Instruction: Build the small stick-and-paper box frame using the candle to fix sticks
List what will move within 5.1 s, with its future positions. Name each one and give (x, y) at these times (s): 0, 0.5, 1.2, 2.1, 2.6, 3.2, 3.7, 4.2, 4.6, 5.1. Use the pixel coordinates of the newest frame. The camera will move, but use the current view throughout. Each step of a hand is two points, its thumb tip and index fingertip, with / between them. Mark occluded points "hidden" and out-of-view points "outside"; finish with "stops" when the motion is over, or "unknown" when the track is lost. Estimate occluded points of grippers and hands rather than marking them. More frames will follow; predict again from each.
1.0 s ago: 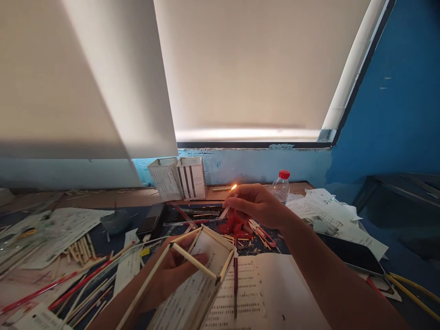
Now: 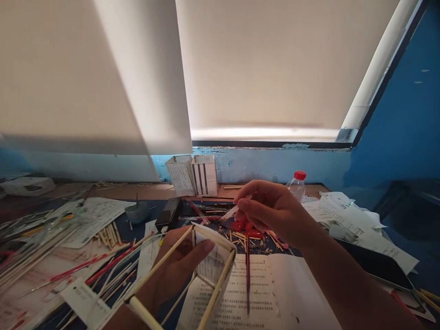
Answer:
stick-and-paper box frame: (192, 282) (199, 285) (198, 282) hidden hidden (215, 284) (218, 283) (219, 284) (214, 282) (215, 280)
short white glue stick: (231, 213) (222, 225) (229, 224) (237, 229) (227, 231) (221, 227) (215, 226) (226, 229) (240, 231) (250, 224)
left hand: (214, 241)/(211, 248) (212, 243)/(201, 263) (212, 239)/(204, 258) unknown
right hand: (238, 204)/(237, 206) (231, 224)/(233, 224) (236, 228)/(240, 228) (245, 232)/(245, 235) (235, 232)/(233, 234) (229, 227)/(225, 228) (224, 227)/(222, 226) (237, 227)/(234, 232) (248, 229)/(249, 236) (259, 221)/(261, 228)

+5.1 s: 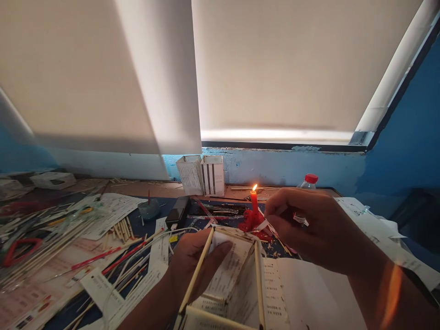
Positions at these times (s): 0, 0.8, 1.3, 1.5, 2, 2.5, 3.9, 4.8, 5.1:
stick-and-paper box frame: (225, 280) hidden hidden hidden (217, 287) (218, 288) (225, 295) (218, 291) (218, 294)
short white glue stick: (261, 225) (256, 207) (264, 216) (264, 216) (264, 216) hidden hidden hidden hidden
right hand: (271, 223)/(275, 230) (265, 210)/(258, 210) (266, 236)/(256, 233) (267, 239)/(258, 239) (247, 260)/(235, 244) (248, 252)/(239, 248) (246, 241)/(246, 248) (247, 226)/(257, 247) (238, 241)/(247, 248)

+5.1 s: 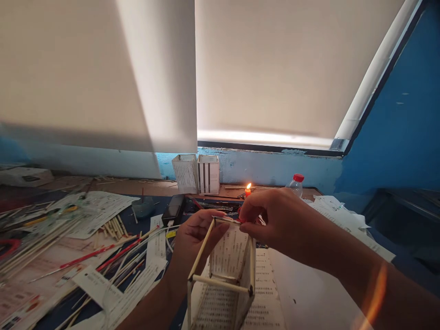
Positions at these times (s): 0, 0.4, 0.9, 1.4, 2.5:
right hand: (240, 228)/(247, 233) (238, 226)/(246, 229) (233, 224)/(242, 224) (258, 182)/(263, 198) (252, 213)/(257, 219)

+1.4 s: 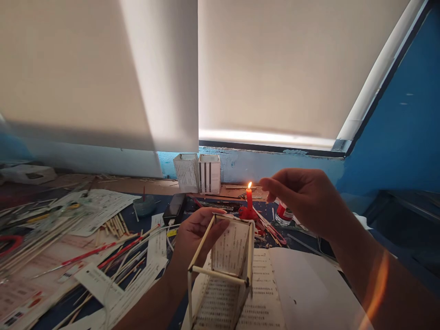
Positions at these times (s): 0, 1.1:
right hand: (260, 181)/(265, 197) (253, 213)/(257, 219)

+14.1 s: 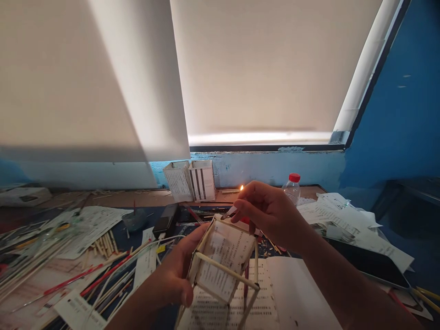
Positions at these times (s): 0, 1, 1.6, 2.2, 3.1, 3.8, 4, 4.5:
short white glue stick: (232, 211) (230, 211) (229, 214) (234, 216) (239, 221) (247, 225) (254, 227) (261, 229)
right hand: (235, 205)/(240, 209) (231, 204)/(237, 209) (236, 208)/(234, 211) (240, 209)/(239, 210) (249, 214)/(243, 219) (256, 218)/(255, 225) (261, 223)/(257, 227) (267, 221)/(264, 225)

